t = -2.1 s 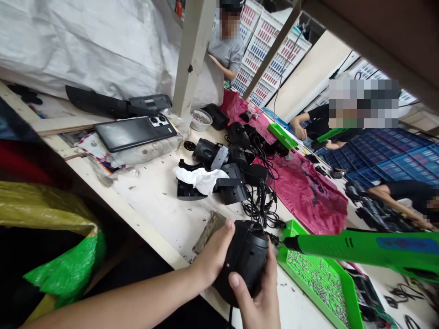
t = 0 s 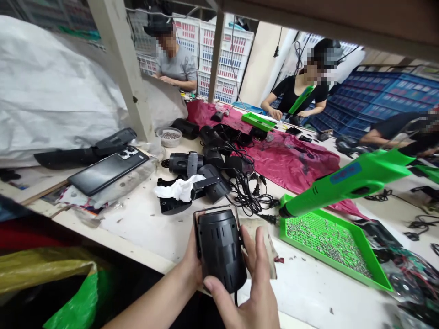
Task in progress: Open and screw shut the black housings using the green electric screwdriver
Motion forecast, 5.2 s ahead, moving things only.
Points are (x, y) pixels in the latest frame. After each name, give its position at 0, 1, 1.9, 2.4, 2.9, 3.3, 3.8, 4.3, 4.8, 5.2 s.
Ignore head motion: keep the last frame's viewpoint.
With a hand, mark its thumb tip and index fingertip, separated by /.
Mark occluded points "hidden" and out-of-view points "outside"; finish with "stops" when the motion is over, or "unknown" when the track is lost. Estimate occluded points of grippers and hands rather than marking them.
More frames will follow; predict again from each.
black housing body with motor and cord: (220, 251) (226, 248) (228, 253) (227, 251) (224, 250) (228, 251) (229, 246) (227, 244) stops
black housing cover with bracket: (222, 247) (228, 245) (229, 250) (229, 248) (226, 247) (230, 249) (231, 244) (229, 241) stops
green electric screwdriver: (346, 183) (313, 166) hidden hidden hidden hidden hidden (402, 274) (422, 277) hidden
left hand: (202, 211)/(230, 228) (227, 228)/(226, 220) (230, 234)/(223, 219) (229, 231)/(218, 217) (227, 233)/(215, 218) (229, 233)/(221, 222) (225, 226)/(229, 227) (224, 225)/(229, 226) (225, 227)/(226, 225) (223, 227)/(224, 220)
right hand: (212, 271)/(260, 230) (329, 168)/(295, 158) unknown

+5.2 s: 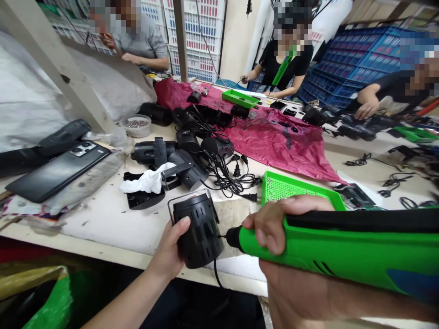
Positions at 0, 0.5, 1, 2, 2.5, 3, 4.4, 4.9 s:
black housing body with motor and cord: (197, 231) (197, 231) (198, 230) (197, 230) (192, 227) (192, 234) (187, 232) (184, 228)
black housing cover with bracket: (199, 228) (199, 229) (201, 228) (199, 228) (198, 224) (207, 225) (250, 218) (252, 222)
green electric screwdriver: hidden (370, 250) (331, 239) (365, 252) (353, 234) (300, 177) stops
left hand: (191, 215)/(198, 207) (191, 215)/(197, 210) (193, 214)/(194, 202) (189, 214)/(195, 207) (181, 209)/(195, 208) (164, 204)/(195, 198) (169, 199)/(191, 215) (168, 199)/(190, 210)

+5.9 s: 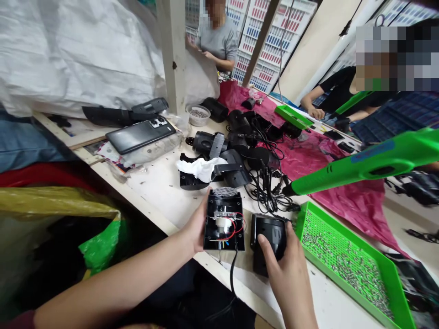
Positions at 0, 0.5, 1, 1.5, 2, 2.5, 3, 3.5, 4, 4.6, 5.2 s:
black housing body with motor and cord: (224, 221) (238, 234) (242, 231) (231, 224) (231, 224) (235, 223) (236, 222) (237, 221) (236, 221) (240, 219) (241, 221)
left hand: (211, 189)/(236, 203) (226, 192)/(239, 199) (235, 263)/(245, 249) (214, 242)/(219, 233) (217, 243)/(224, 233) (218, 239)/(227, 239) (220, 238)/(228, 234) (227, 245)/(226, 242) (228, 244)/(227, 241) (228, 241)/(229, 241) (230, 239)/(231, 237)
right hand: (264, 234)/(290, 222) (245, 263)/(237, 259) (266, 246)/(261, 236) (245, 246)/(243, 245) (232, 252)/(242, 244) (260, 232)/(255, 228) (251, 226)/(248, 231) (246, 222)/(250, 232) (245, 220)/(251, 232) (249, 218)/(254, 234) (285, 238)/(279, 231)

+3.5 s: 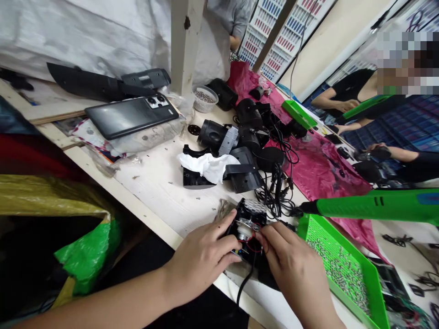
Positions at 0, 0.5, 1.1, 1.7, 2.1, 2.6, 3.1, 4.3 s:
left hand: (235, 256)/(234, 253) (236, 255)/(235, 251) (236, 252)/(237, 252) (240, 252)/(241, 248) (237, 250)/(241, 247) (239, 252)/(245, 248) (237, 250)/(248, 248) (247, 259)/(253, 257)
right hand: (260, 236)/(261, 244) (262, 234)/(263, 246) (264, 230)/(265, 246) (300, 254)/(292, 245) (275, 242)/(269, 237) (274, 241)/(269, 239) unknown

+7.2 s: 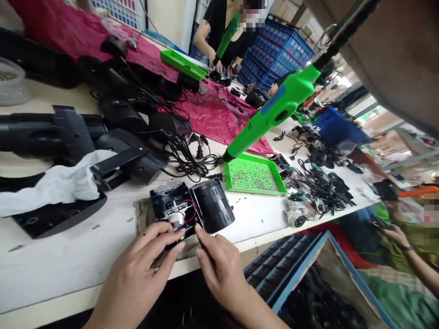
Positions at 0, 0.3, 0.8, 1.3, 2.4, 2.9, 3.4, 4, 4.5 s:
black housing body with motor and cord: (175, 210) (177, 213) (178, 213) (177, 214) (181, 213) (181, 217) (176, 217) stops
left hand: (182, 244)/(184, 233) (174, 243)/(183, 232) (176, 241)/(183, 235) (174, 243)/(183, 238) (170, 241)/(177, 236) (168, 233)/(151, 209) (171, 233)/(154, 202) stops
right hand: (200, 250)/(197, 226) (213, 258)/(207, 233) (203, 252)/(199, 231) (202, 251)/(195, 233) (213, 265)/(202, 232) (221, 228)/(211, 212) (193, 211)/(192, 207) (192, 209)/(194, 211) (192, 207)/(194, 210)

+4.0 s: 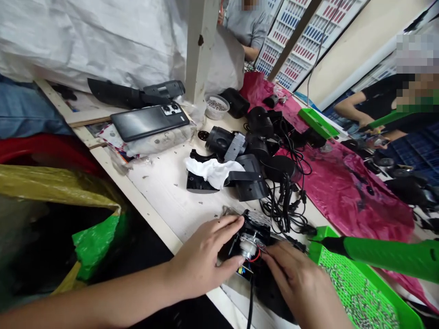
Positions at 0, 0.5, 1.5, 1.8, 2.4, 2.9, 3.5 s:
left hand: (240, 257)/(245, 218) (238, 255)/(246, 218) (236, 247)/(246, 217) (236, 246)/(248, 217) (237, 246)/(249, 219) (250, 271)/(253, 218) (247, 265)/(256, 221)
right hand: (266, 255)/(261, 255) (269, 254)/(261, 255) (276, 259)/(263, 262) (277, 258)/(263, 263) (272, 254)/(265, 262) (271, 254)/(267, 264) (270, 256)/(270, 270)

